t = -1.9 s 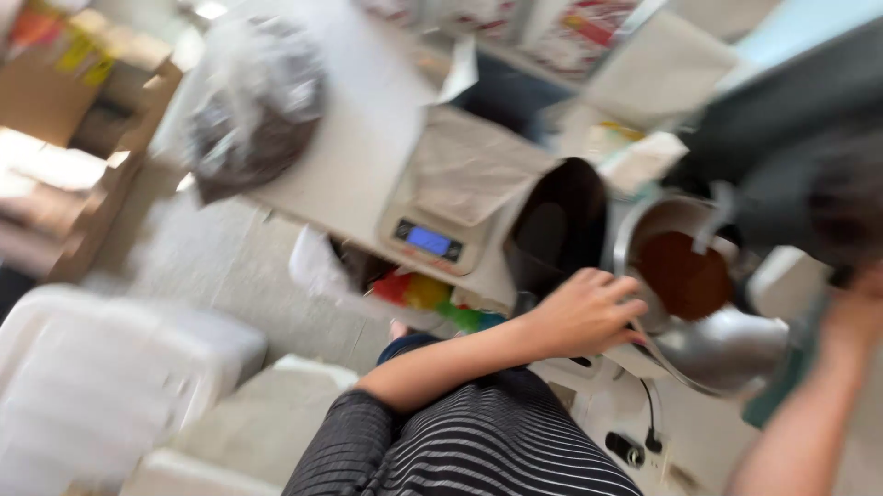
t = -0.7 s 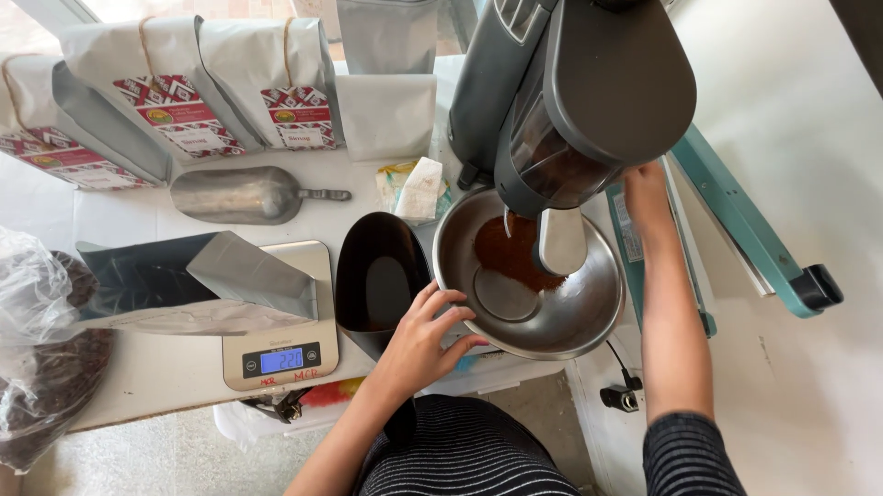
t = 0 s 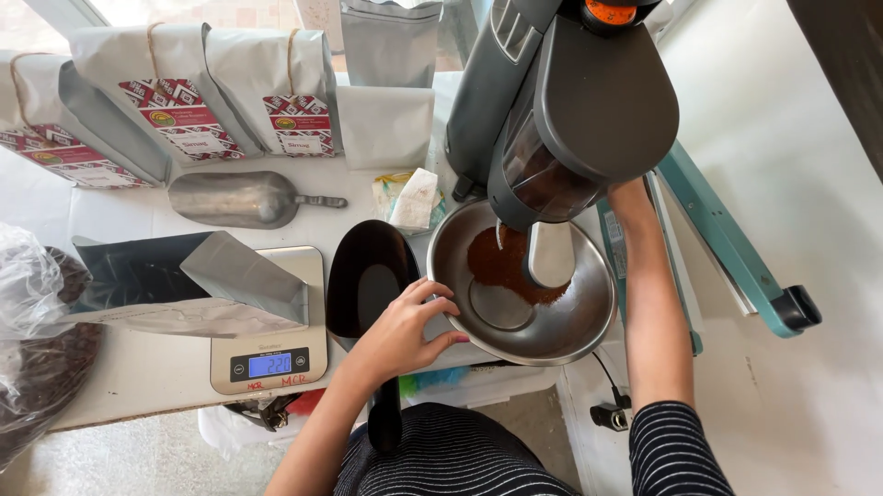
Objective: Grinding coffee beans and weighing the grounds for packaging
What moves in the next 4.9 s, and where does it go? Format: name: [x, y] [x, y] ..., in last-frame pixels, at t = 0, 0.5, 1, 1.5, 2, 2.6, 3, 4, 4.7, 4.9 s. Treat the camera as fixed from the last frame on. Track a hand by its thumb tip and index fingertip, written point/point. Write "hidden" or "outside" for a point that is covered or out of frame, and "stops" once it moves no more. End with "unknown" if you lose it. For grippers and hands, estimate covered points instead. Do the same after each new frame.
black grinder dosing lever: hidden hidden [588, 221] [590, 218] [596, 186] [595, 185] [592, 194] [585, 219] stops
left hand: [467, 339]/[456, 317] [471, 346]/[444, 299] [472, 340]/[448, 302] [472, 339]/[450, 307] [475, 338]/[456, 312] [476, 339]/[454, 308] [479, 332]/[458, 304] [474, 334]/[450, 303] [468, 327]/[452, 292] [465, 327]/[447, 291]
right hand: [615, 190]/[601, 203] [609, 208]/[593, 216] [610, 212]/[597, 221] [614, 209]/[596, 215] [617, 185]/[600, 193] [619, 189]/[599, 192] [617, 181]/[603, 185] [610, 210]/[595, 216] [609, 228]/[599, 221] [612, 260]/[619, 261]

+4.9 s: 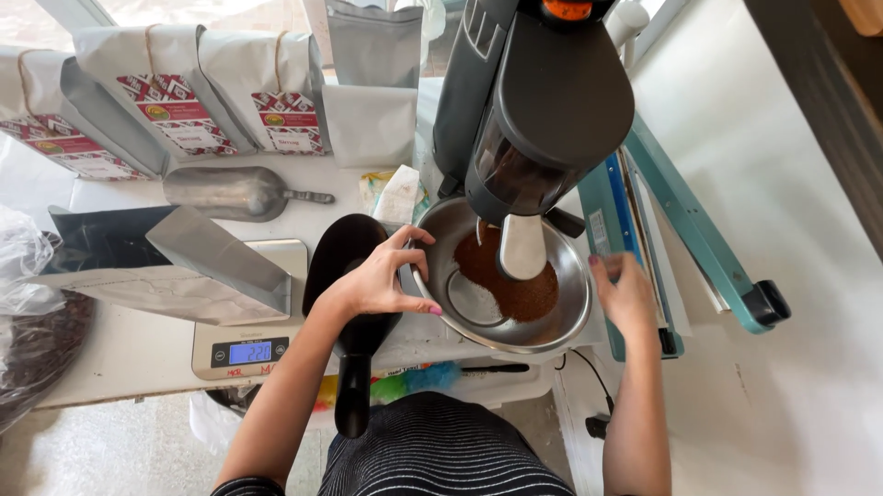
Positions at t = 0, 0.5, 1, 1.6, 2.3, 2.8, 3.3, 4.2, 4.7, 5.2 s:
white paper tissue: [399, 196] [399, 196] [399, 196] [399, 196] [399, 196] [399, 196] [394, 189] [447, 308] [578, 271] [504, 358]
left hand: [438, 316]/[423, 282] [456, 354]/[441, 322] [467, 353]/[442, 327] [462, 349]/[438, 323] [457, 349]/[434, 323] [458, 347]/[436, 317] [459, 345]/[437, 323] [450, 347]/[434, 319] [457, 350]/[434, 326] [467, 361]/[440, 335]
right hand: [591, 257]/[600, 260] [593, 304]/[588, 313] [588, 203]/[575, 204] [592, 204]/[579, 204] [594, 190]/[580, 188] [585, 226]/[583, 214] [402, 217]/[385, 199] [461, 332]/[448, 292] [595, 286]/[579, 288] [524, 381]/[506, 367]

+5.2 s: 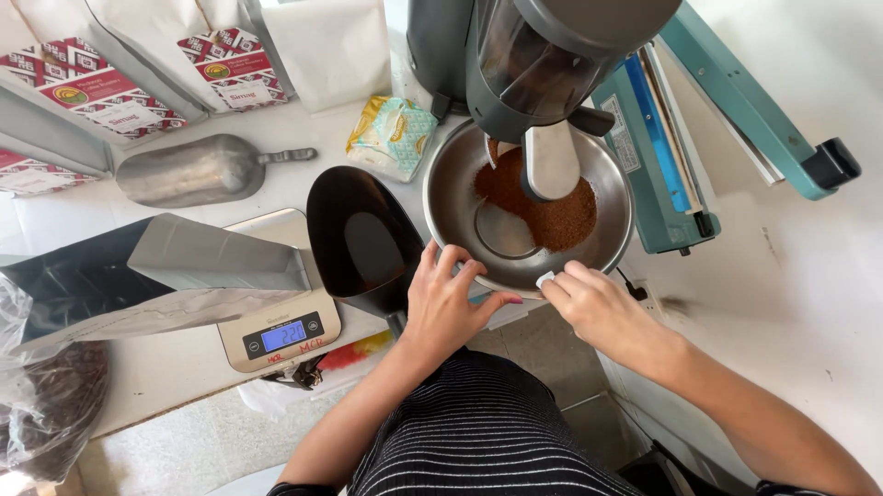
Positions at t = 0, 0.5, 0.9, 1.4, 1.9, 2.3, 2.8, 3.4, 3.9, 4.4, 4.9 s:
stainless steel bowl: [527, 207] [541, 210] [546, 218] [544, 218] [546, 216] [539, 216] [544, 217] [544, 210] [528, 216] [535, 215] [542, 213]
white paper tissue: [546, 281] [571, 280] [603, 276] [547, 291] [524, 285] [542, 286] [557, 285] [537, 286] [502, 285] [511, 286] [550, 281]
left hand: [514, 295]/[478, 275] [518, 295]/[491, 281] [481, 287]/[478, 279] [461, 273]/[463, 272] [469, 275]/[473, 281] [476, 282]/[481, 287] [474, 276]/[478, 278] [460, 263]/[465, 262] [473, 292]/[481, 282] [470, 287]/[482, 273] [451, 266]/[477, 244]
right hand: [571, 298]/[550, 289] [551, 294]/[547, 290] [582, 295]/[579, 294] [537, 308]/[537, 307] [511, 298]/[513, 298] [532, 299]/[529, 299] [551, 296]/[550, 301] [554, 298]/[539, 295] [499, 298]/[497, 304] [512, 309]/[505, 297] [554, 304]/[537, 292]

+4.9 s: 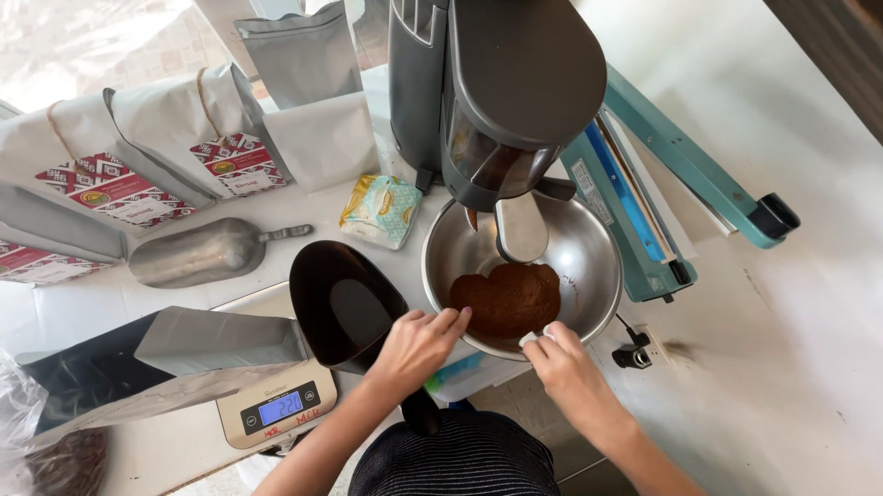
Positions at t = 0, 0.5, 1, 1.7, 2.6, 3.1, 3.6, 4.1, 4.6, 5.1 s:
white paper tissue: [535, 338] [469, 332] [461, 327] [512, 303] hidden hidden [458, 209] [542, 263] [559, 285] [565, 277]
left hand: [441, 328]/[463, 306] [430, 325]/[465, 286] [429, 305]/[464, 275] [432, 326]/[468, 292] [457, 341]/[453, 298] [455, 336]/[449, 293] [453, 337]/[449, 293] [453, 338]/[449, 294] [457, 342]/[453, 301] [460, 343]/[457, 309]
right hand: [544, 359]/[525, 349] [477, 352]/[466, 342] [493, 366]/[466, 319] [518, 320]/[511, 313] [538, 225]/[532, 215] [540, 239]/[525, 223] [504, 253]/[468, 222] [567, 285]/[549, 274] [588, 293]/[574, 283] [581, 306]/[575, 288]

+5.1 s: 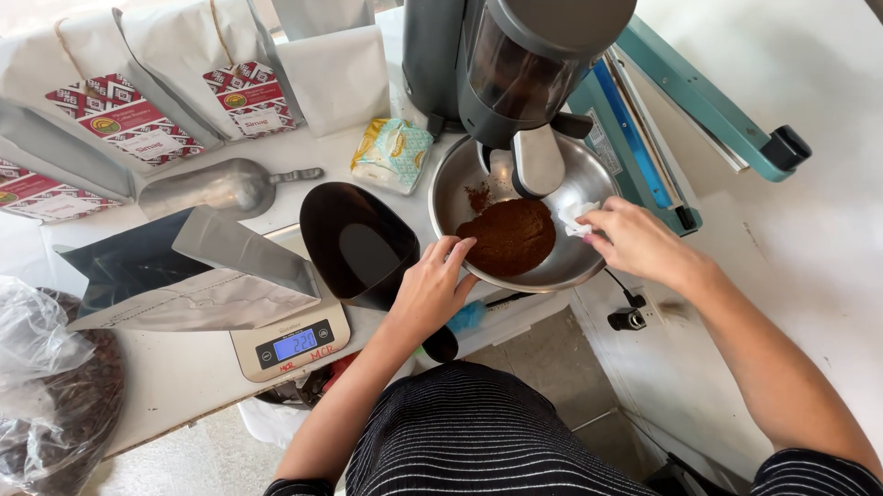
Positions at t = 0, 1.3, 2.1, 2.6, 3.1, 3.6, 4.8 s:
white paper tissue: [577, 216] [591, 205] [486, 269] [509, 212] [406, 144] [392, 138] [394, 137]
left hand: [473, 278]/[471, 243] [474, 278]/[473, 247] [479, 275]/[472, 231] [479, 277]/[471, 236] [483, 283]/[475, 247] [486, 289]/[479, 256] [480, 295]/[477, 264]
right hand: [592, 243]/[586, 228] [598, 217]/[594, 208] [484, 262]/[471, 264] [537, 227]/[521, 218] [430, 154]/[413, 144] [403, 159]/[390, 150] [398, 138]/[395, 134]

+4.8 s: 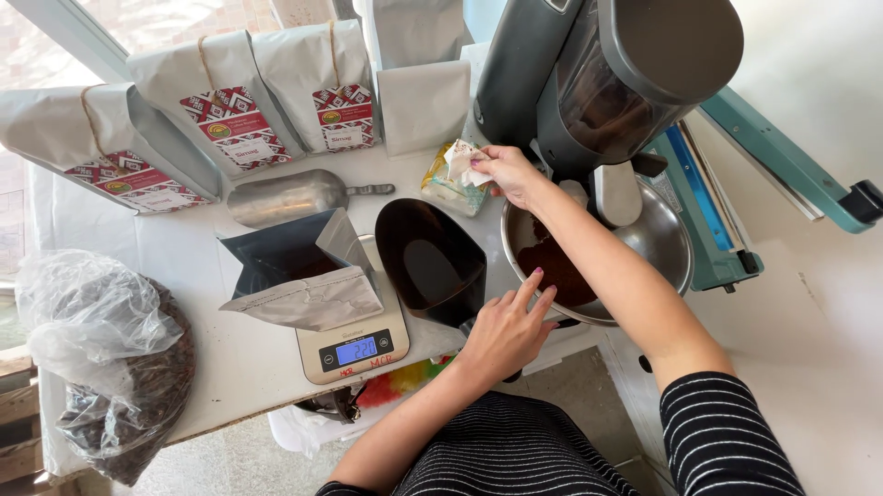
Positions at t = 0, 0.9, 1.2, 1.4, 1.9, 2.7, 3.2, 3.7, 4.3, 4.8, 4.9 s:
white paper tissue: [466, 163] [539, 230] [613, 264] [629, 274] [634, 275] [632, 275] [631, 273] [632, 273] [632, 273] [630, 269] [626, 269]
teal and yellow tissue pack: [451, 185] [451, 185] [451, 185] [451, 185] [451, 185] [459, 184] [453, 180] [472, 178] [498, 188] [486, 190] [486, 190]
white paper tissue: hidden hidden hidden hidden hidden hidden [460, 152] [476, 141] [503, 128] [502, 121] [498, 116]
left hand: [551, 320]/[553, 289] [474, 259]/[485, 237] [459, 180]/[463, 169] [460, 168]/[463, 163] [460, 168]/[466, 165] [458, 168]/[462, 165] [453, 139]/[456, 139] [456, 116]/[467, 120] [476, 85]/[475, 88] [483, 77]/[473, 79] [481, 79]/[471, 79]
right hand: [471, 164]/[467, 160] [550, 227]/[556, 203] [626, 263]/[643, 245] [642, 275]/[660, 259] [646, 277]/[662, 263] [644, 276]/[660, 262] [643, 274]/[658, 258] [641, 271]/[651, 255] [641, 273]/[650, 255] [640, 271]/[648, 254] [636, 268]/[644, 252]

